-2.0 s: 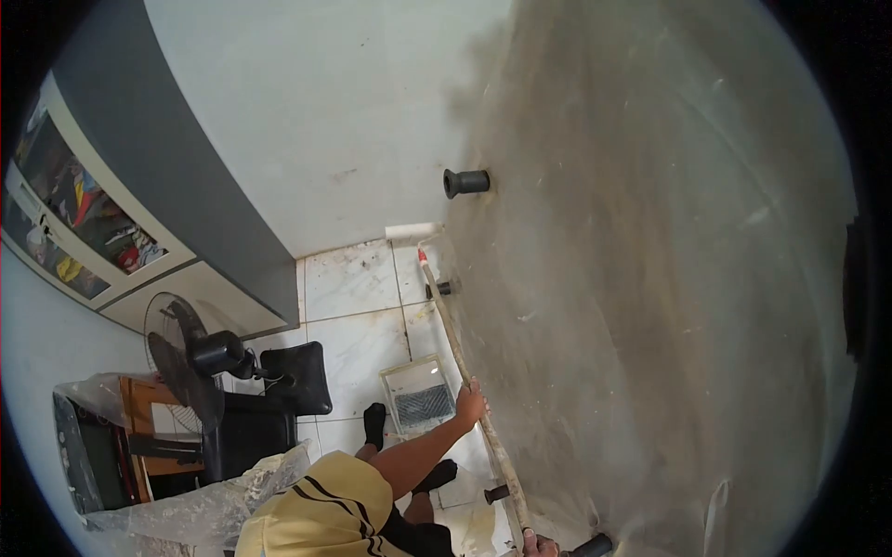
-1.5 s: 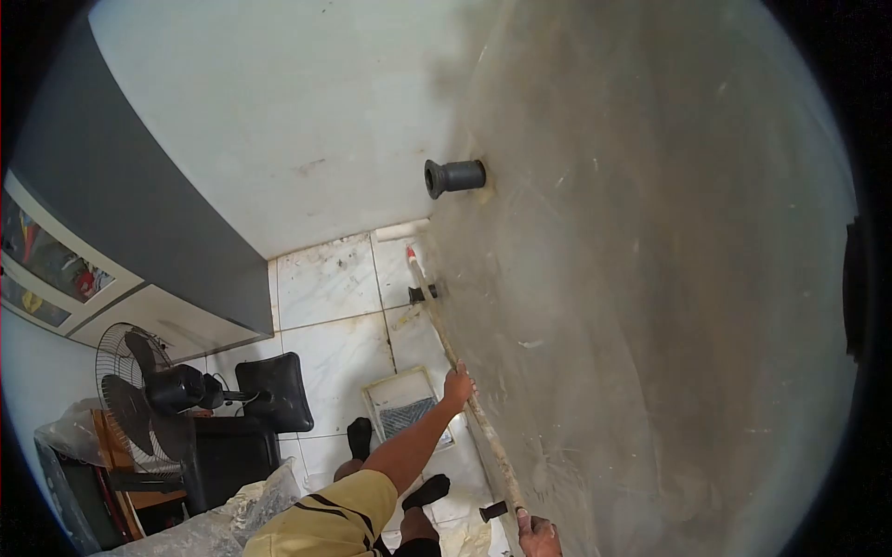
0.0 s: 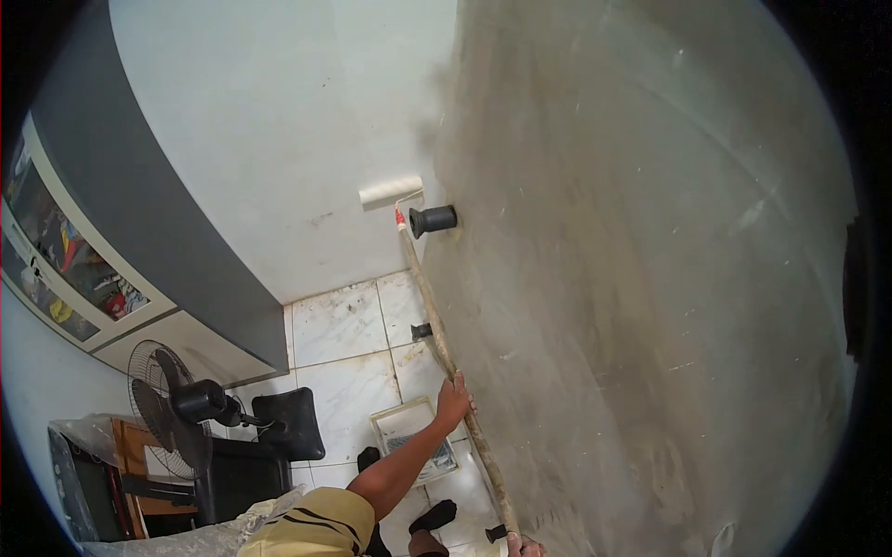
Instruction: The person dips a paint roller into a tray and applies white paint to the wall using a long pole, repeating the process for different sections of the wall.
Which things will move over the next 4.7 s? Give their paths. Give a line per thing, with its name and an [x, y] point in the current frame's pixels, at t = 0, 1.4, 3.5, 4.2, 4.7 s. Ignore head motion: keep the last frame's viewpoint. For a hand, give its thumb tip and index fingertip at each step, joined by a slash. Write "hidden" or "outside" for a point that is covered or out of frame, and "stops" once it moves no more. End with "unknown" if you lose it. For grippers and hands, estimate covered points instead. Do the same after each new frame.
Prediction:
paint roller on long wooden pole: [438, 331] [426, 342] [438, 266] [437, 282] [425, 236]
left hand: [461, 371]/[463, 384] [444, 382]/[446, 394] [479, 337]/[484, 362] [481, 307]/[495, 334] unknown
right hand: [507, 545]/[515, 541] [482, 522]/[483, 525] outside outside unknown

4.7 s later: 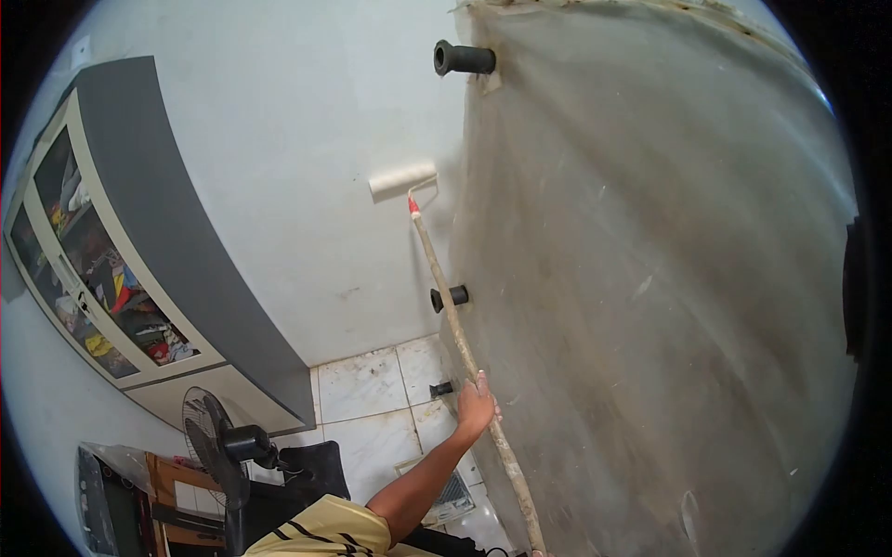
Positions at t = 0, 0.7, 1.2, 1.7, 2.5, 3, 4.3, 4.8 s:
paint roller on long wooden pole: [451, 314] [438, 271] [436, 259] [434, 246] [417, 200] [430, 243] [388, 86] [378, 209]

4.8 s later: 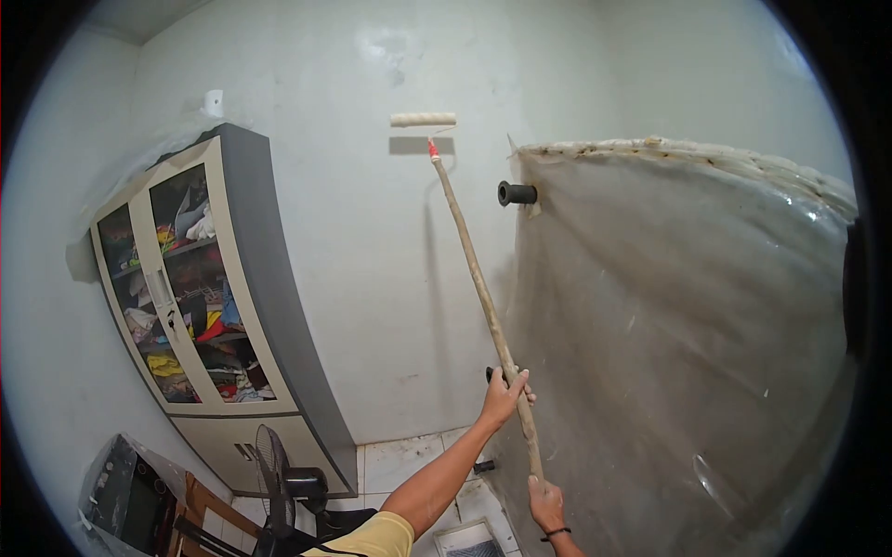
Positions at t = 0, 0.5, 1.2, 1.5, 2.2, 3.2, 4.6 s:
paint roller on long wooden pole: [479, 285] [421, 419] outside outside outside outside outside
left hand: [522, 368]/[516, 371] [398, 358]/[412, 367] outside unknown
right hand: [533, 477]/[535, 489] outside unknown

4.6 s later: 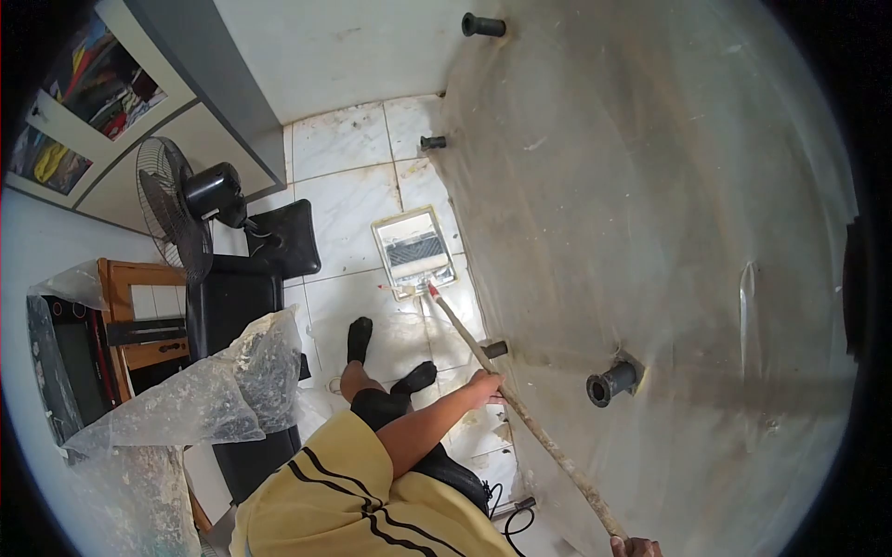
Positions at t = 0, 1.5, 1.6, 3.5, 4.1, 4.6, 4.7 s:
paint roller on long wooden pole: [496, 379] [495, 380] [491, 365] [465, 333] [577, 134] hidden hidden
left hand: [504, 370]/[507, 376] [503, 368]/[505, 372] [497, 358]/[499, 364] [466, 297]/[468, 311] [646, 260]/[662, 250] unknown
right hand: [617, 544]/[622, 547] [621, 542]/[629, 547] [612, 530]/[620, 533] [554, 533]/[564, 526] [519, 378]/[530, 372] [548, 424]/[557, 418] [538, 441]/[544, 435]

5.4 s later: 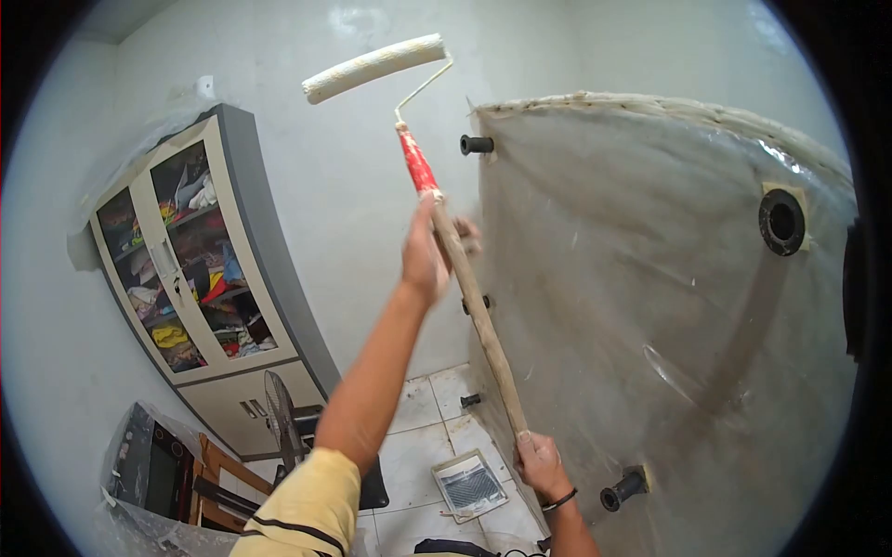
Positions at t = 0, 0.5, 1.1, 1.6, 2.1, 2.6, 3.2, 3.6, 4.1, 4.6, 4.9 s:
paint roller on long wooden pole: [466, 278] [435, 310] [449, 201] [436, 152] [467, 122] [470, 112] [449, 43] [443, 24] [462, 72] [477, 111] [471, 78]
left hand: [435, 197]/[452, 210] [415, 247]/[422, 255] [408, 187]/[431, 189] [450, 179]/[450, 174] [486, 147]/[483, 144] [478, 156]/[468, 145] [405, 146]/[399, 138] [364, 155]/[356, 150] [391, 172]/[383, 164] [408, 166]/[401, 157] [400, 168]/[392, 159]
right hand: [518, 435]/[519, 456] [531, 500]/[538, 503] [491, 401]/[492, 415] [469, 285]/[465, 300] [512, 237]/[511, 254] [507, 199]/[508, 216] [484, 84]/[490, 103] [472, 50]/[479, 66] [504, 121]/[511, 142] [528, 185]/[533, 205] [516, 120]/[527, 143]

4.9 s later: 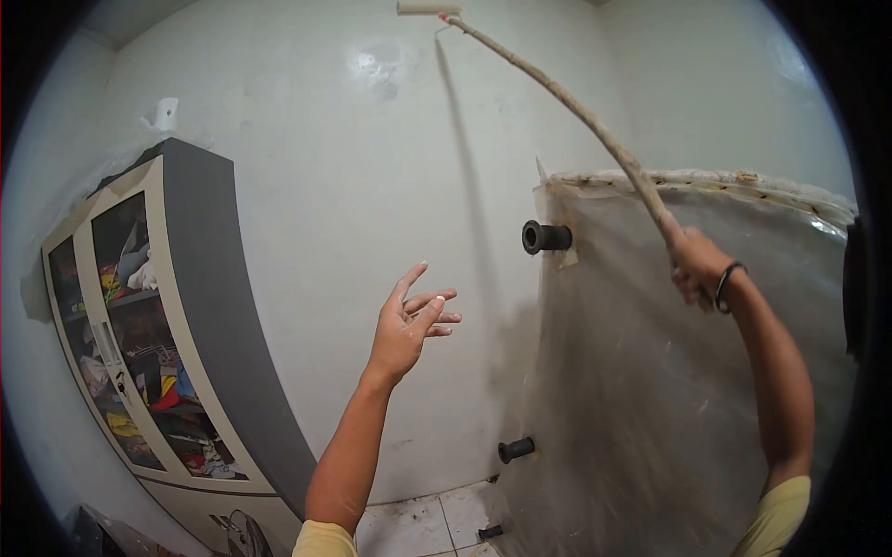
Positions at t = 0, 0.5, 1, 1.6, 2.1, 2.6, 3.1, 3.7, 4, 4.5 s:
paint roller on long wooden pole: [585, 117] [511, 26] [494, 41] [544, 221] [547, 95] [402, 20] [450, 107] [417, 32] [404, 22] [405, 22]
left hand: [440, 296]/[423, 269] [355, 294]/[343, 276] [319, 305]/[303, 284] [436, 342]/[415, 310] [390, 349]/[373, 314] [314, 325]/[305, 296] [305, 335]/[300, 296] [256, 331]/[250, 302] [256, 329]/[249, 300] [235, 334]/[228, 305]
right hand: [666, 212]/[679, 259] [573, 69]/[597, 97] [540, 93]/[553, 125] [613, 387]/[611, 405] [638, 203]/[649, 247] [439, 69]/[446, 100] [526, 217]/[537, 262] [471, 77]/[491, 106] [457, 69]/[473, 97] [455, 73]/[471, 101]

